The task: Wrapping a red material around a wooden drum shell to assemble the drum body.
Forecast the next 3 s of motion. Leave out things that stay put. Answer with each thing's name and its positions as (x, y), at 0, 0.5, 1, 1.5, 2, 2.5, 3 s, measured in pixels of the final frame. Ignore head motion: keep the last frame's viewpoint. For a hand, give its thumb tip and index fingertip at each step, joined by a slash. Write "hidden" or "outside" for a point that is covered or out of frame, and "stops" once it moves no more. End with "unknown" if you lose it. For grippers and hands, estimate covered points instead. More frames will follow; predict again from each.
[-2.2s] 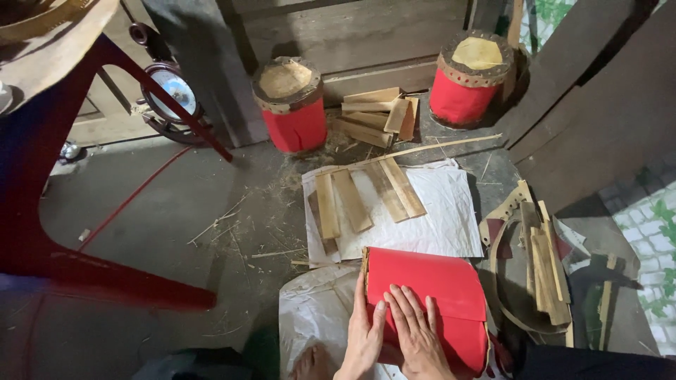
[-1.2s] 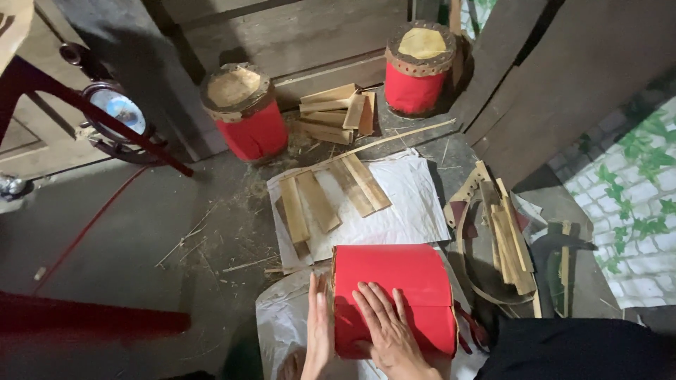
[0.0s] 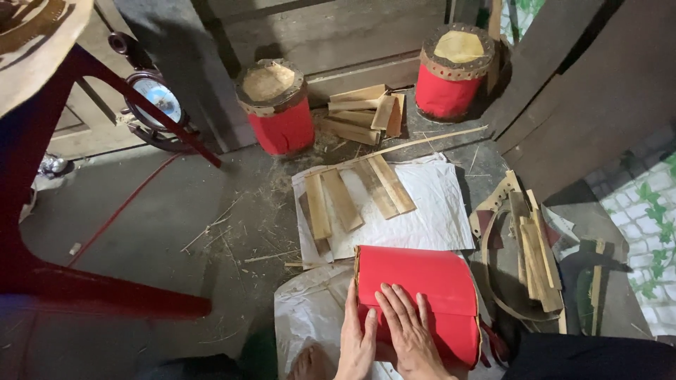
drum wrapped in red material with yellow rim: (416, 304) (414, 306) (413, 301) (409, 297) (403, 301) (433, 297) (449, 300)
left hand: (374, 312)/(354, 284) (343, 304)/(350, 284) (350, 338)/(370, 341) (357, 340)/(367, 336) (360, 357)/(360, 318) (374, 315)/(394, 311) (394, 320)/(406, 318)
right hand: (393, 344)/(378, 295) (383, 347)/(378, 298) (374, 344)/(379, 294) (370, 343)/(376, 294) (367, 351)/(374, 303) (429, 343)/(450, 293) (486, 346)/(501, 302)

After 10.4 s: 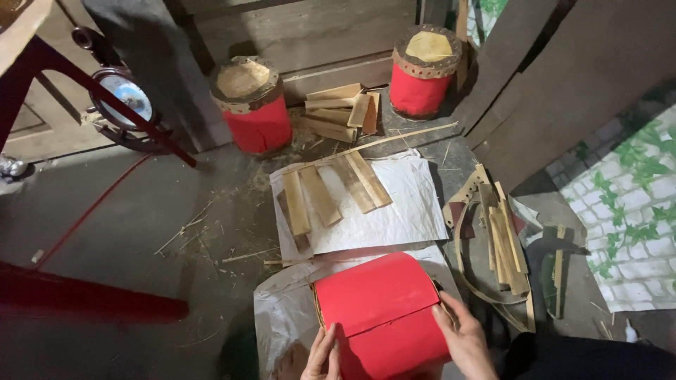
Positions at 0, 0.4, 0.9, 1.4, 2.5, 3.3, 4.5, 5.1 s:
right hand: (436, 314)/(442, 299) (445, 312)/(444, 295) (461, 290)/(441, 293) (478, 301)/(472, 320) (450, 318)/(439, 315) (454, 308)/(438, 315) (433, 303)/(448, 278) (441, 305)/(441, 292)

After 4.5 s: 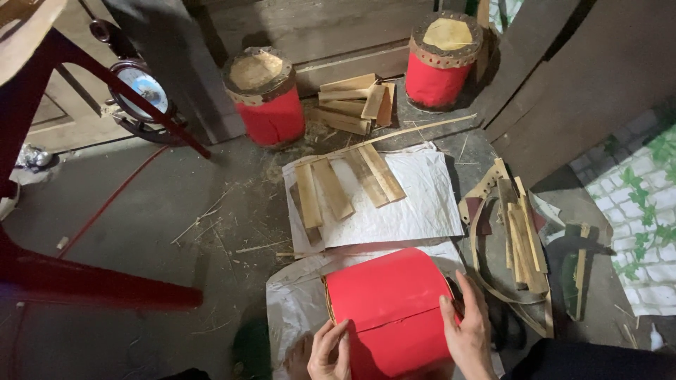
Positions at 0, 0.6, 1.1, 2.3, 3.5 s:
drum wrapped in red material with yellow rim: (392, 313) (391, 312) (377, 314) (369, 319) (369, 320)
left hand: (349, 338)/(346, 325) (348, 339)/(345, 325) (328, 334)/(327, 318) (315, 330)/(317, 314) (301, 328)/(319, 319)
right hand: (442, 299)/(458, 274) (450, 302)/(450, 288) (440, 310)/(439, 295) (427, 310)/(425, 298) (429, 319)/(426, 308)

